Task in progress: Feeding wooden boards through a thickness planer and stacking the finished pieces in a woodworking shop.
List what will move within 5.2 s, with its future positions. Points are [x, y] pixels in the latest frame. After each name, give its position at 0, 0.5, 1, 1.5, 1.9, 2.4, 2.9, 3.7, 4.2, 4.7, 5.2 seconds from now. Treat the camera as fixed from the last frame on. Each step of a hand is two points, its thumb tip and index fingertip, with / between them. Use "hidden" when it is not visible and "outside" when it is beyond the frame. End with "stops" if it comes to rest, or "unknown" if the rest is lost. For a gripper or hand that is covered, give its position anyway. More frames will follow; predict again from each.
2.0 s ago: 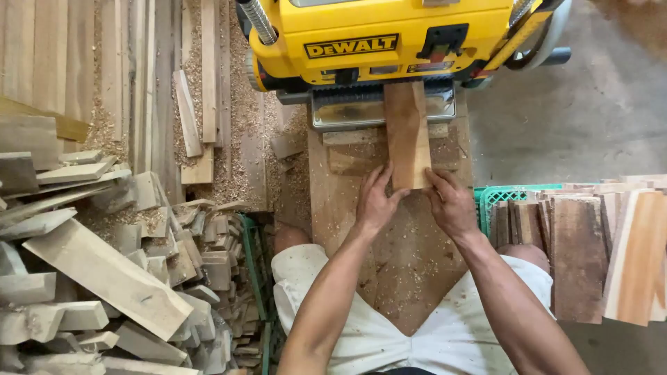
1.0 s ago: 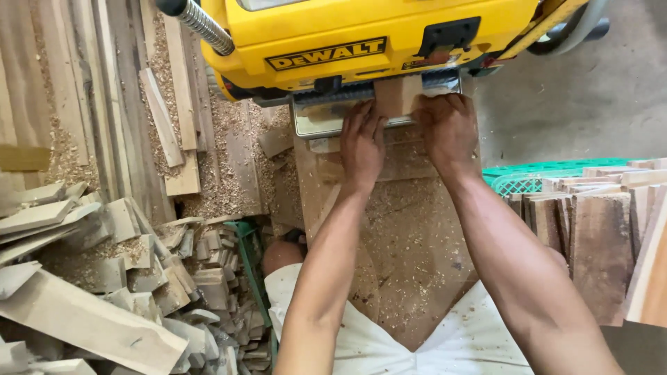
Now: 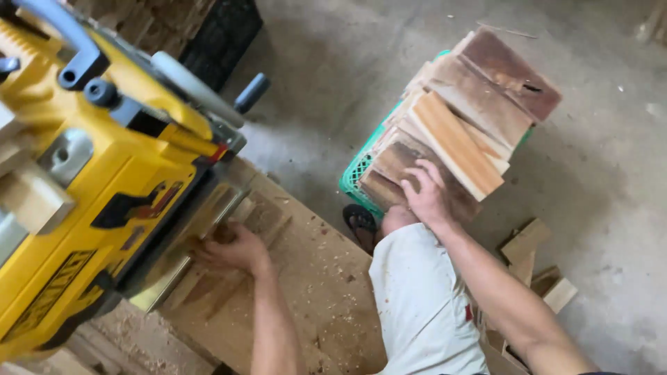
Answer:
orange-striped board: [455, 145] [452, 149] [456, 159] [307, 224] [238, 263] [207, 235] [201, 221] [192, 211] hidden hidden hidden
left hand: [226, 222]/[209, 235] [499, 205]/[482, 190] [477, 213]/[444, 185] [350, 280]/[314, 262] [293, 310]/[252, 298] [241, 278]/[212, 267] [219, 252]/[198, 249] [185, 233]/[174, 238] [168, 225]/[172, 242] [185, 231]/[176, 238] [428, 196]/[421, 182]
right hand: [404, 181]/[406, 171] [479, 191]/[495, 177] [487, 208]/[482, 186] [364, 271]/[352, 239] [303, 290]/[288, 278] [248, 259]/[235, 249] [233, 234]/[222, 226] [212, 206]/[214, 201] [197, 198]/[210, 198] [237, 211]/[227, 201] [476, 183]/[489, 165]

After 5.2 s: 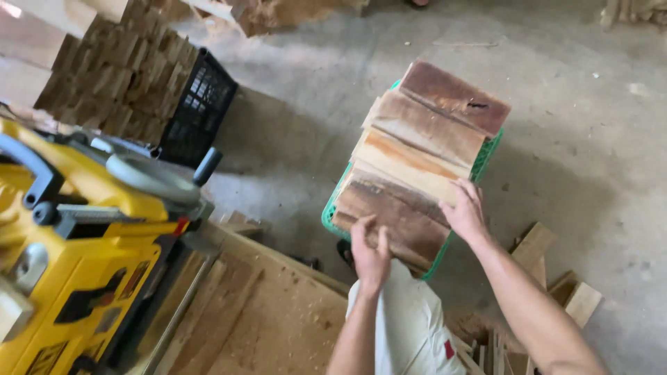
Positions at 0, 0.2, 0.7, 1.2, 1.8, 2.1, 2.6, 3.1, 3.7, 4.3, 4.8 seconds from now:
pale board with orange streak: [411, 167] [411, 167] [407, 180] [272, 275] [217, 320] [204, 309] [193, 299] [183, 287] [173, 281] hidden hidden
left hand: [384, 229]/[374, 217] [451, 207]/[422, 195] [433, 211]/[412, 203] [329, 310]/[293, 284] [273, 374]/[229, 366] [248, 362]/[223, 353] [220, 342]/[198, 333] [191, 319]/[174, 318] [165, 304]/[152, 318] [151, 300]/[144, 323] [318, 253]/[308, 248]
right hand: [441, 204]/[449, 184] [446, 211]/[453, 181] [441, 230]/[450, 192] [334, 341]/[326, 315] [280, 342]/[264, 334] [256, 340]/[240, 332] [231, 317]/[215, 313] [207, 295]/[195, 281] [171, 295]/[195, 268] [191, 287]/[200, 272] [400, 199]/[399, 193]

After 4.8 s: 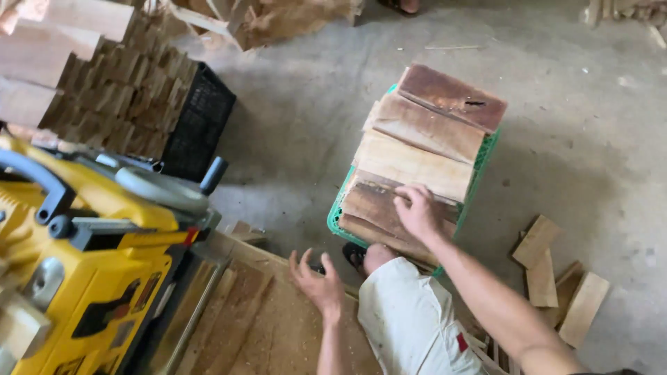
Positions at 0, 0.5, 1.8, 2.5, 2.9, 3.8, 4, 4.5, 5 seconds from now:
wide tan-brown board: [428, 127] [418, 128] [309, 299] [223, 326] [204, 310] [197, 293] [195, 288] [193, 284] hidden
left hand: [321, 255]/[310, 251] [455, 168]/[437, 150] [286, 316]/[273, 308] outside [234, 358]/[207, 352] [200, 329]/[179, 327] [197, 323]/[175, 323] [182, 316]/[167, 321] [171, 314]/[165, 326]
right hand: [398, 198]/[397, 191] [451, 159]/[465, 125] [366, 314]/[351, 285] [271, 356]/[265, 323] [242, 337]/[231, 321] [212, 307]/[201, 295] [209, 299]/[199, 288] [199, 287]/[200, 281] [191, 283]/[201, 274]

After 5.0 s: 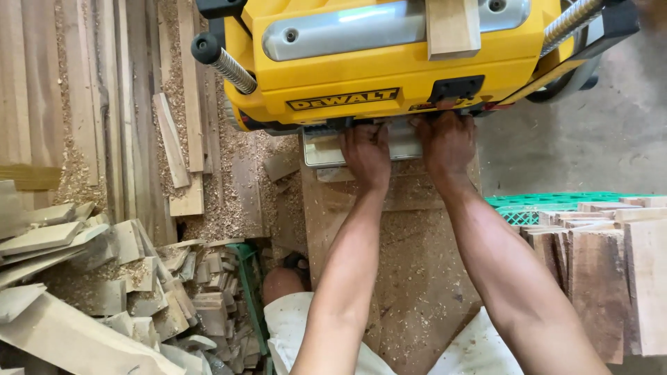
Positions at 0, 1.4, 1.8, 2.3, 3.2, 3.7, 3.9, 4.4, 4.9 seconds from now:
dark brown board: [597, 296] [604, 293] [583, 286] [655, 316] [462, 207] [395, 208] [408, 210] [399, 190] [396, 186]
left hand: [387, 126]/[376, 130] [604, 305]/[614, 262] [561, 265]/[562, 227] outside/[663, 255] [450, 271]/[428, 235] [406, 266]/[390, 237] [391, 250]/[385, 228] [400, 276]/[382, 235] [396, 265]/[377, 226]
right hand: [417, 124]/[437, 130] [586, 348]/[635, 337] [586, 345]/[637, 340] [636, 374]/outside [480, 288]/[478, 269] [401, 297]/[407, 273] [411, 291]/[402, 268] [413, 262]/[420, 235] [413, 255]/[417, 228]

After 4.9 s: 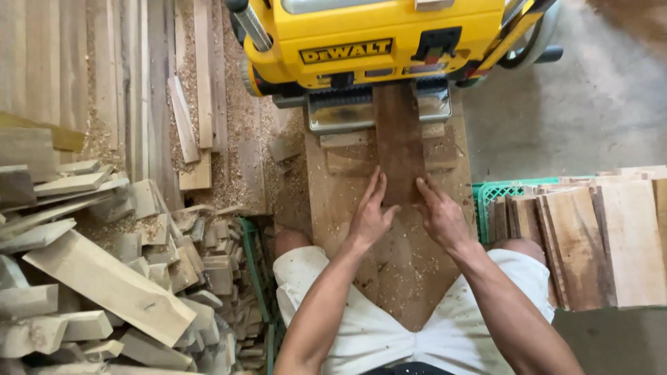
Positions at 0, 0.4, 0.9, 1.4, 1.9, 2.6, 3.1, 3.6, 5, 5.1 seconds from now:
dark brown board: [399, 144] [401, 128] [398, 123] [397, 112] [397, 103] [397, 96] hidden hidden hidden hidden
pale wooden board: [635, 243] [635, 243] [635, 243] [635, 243] [635, 243] [635, 243] [635, 243] [635, 243] [564, 224] [520, 213]
left hand: [400, 209]/[383, 175] [399, 182]/[383, 149] [395, 168]/[383, 140] [391, 151]/[381, 130] [388, 138]/[376, 122] [384, 111]/[372, 113] [388, 117]/[380, 120] [570, 222]/[569, 213] [571, 252]/[536, 206] [524, 238]/[505, 198]
right hand: [415, 207]/[418, 182] [417, 179]/[417, 152] [414, 168]/[413, 141] [413, 146]/[421, 118] [413, 125]/[436, 117] [417, 106]/[438, 112] [431, 116]/[438, 117] [612, 278]/[641, 279] [577, 292]/[602, 281] [542, 278]/[554, 267]

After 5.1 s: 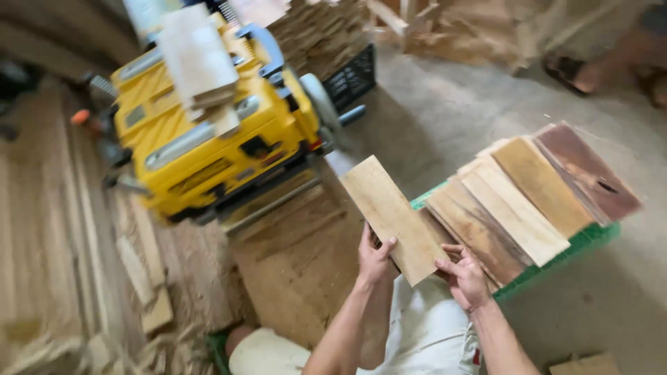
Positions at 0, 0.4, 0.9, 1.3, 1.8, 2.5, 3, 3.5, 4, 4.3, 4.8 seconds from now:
pale wooden board: [395, 220] [301, 231] [282, 219] [277, 202] [276, 187] [274, 181] hidden hidden hidden hidden hidden
pale wooden board: [518, 211] [518, 211] [518, 211] [518, 211] [518, 211] [518, 211] [518, 211] [518, 211] [514, 210] [507, 213] [506, 200]
left hand: [394, 238]/[375, 215] [312, 274]/[297, 253] [309, 270]/[282, 247] [282, 234]/[275, 225] [269, 207]/[262, 200] [264, 192]/[255, 192] [256, 185]/[246, 194] [267, 202]/[265, 205] [472, 198]/[468, 177] [480, 198]/[470, 176] [484, 197]/[454, 161]
right hand: [439, 262]/[444, 248] [335, 270]/[342, 250] [308, 260]/[311, 242] [293, 226]/[291, 213] [293, 197]/[291, 188] [282, 185]/[293, 180] [282, 179]/[297, 177] [413, 196]/[413, 193] [531, 254]/[557, 254] [529, 252]/[550, 255] [529, 256]/[550, 238]

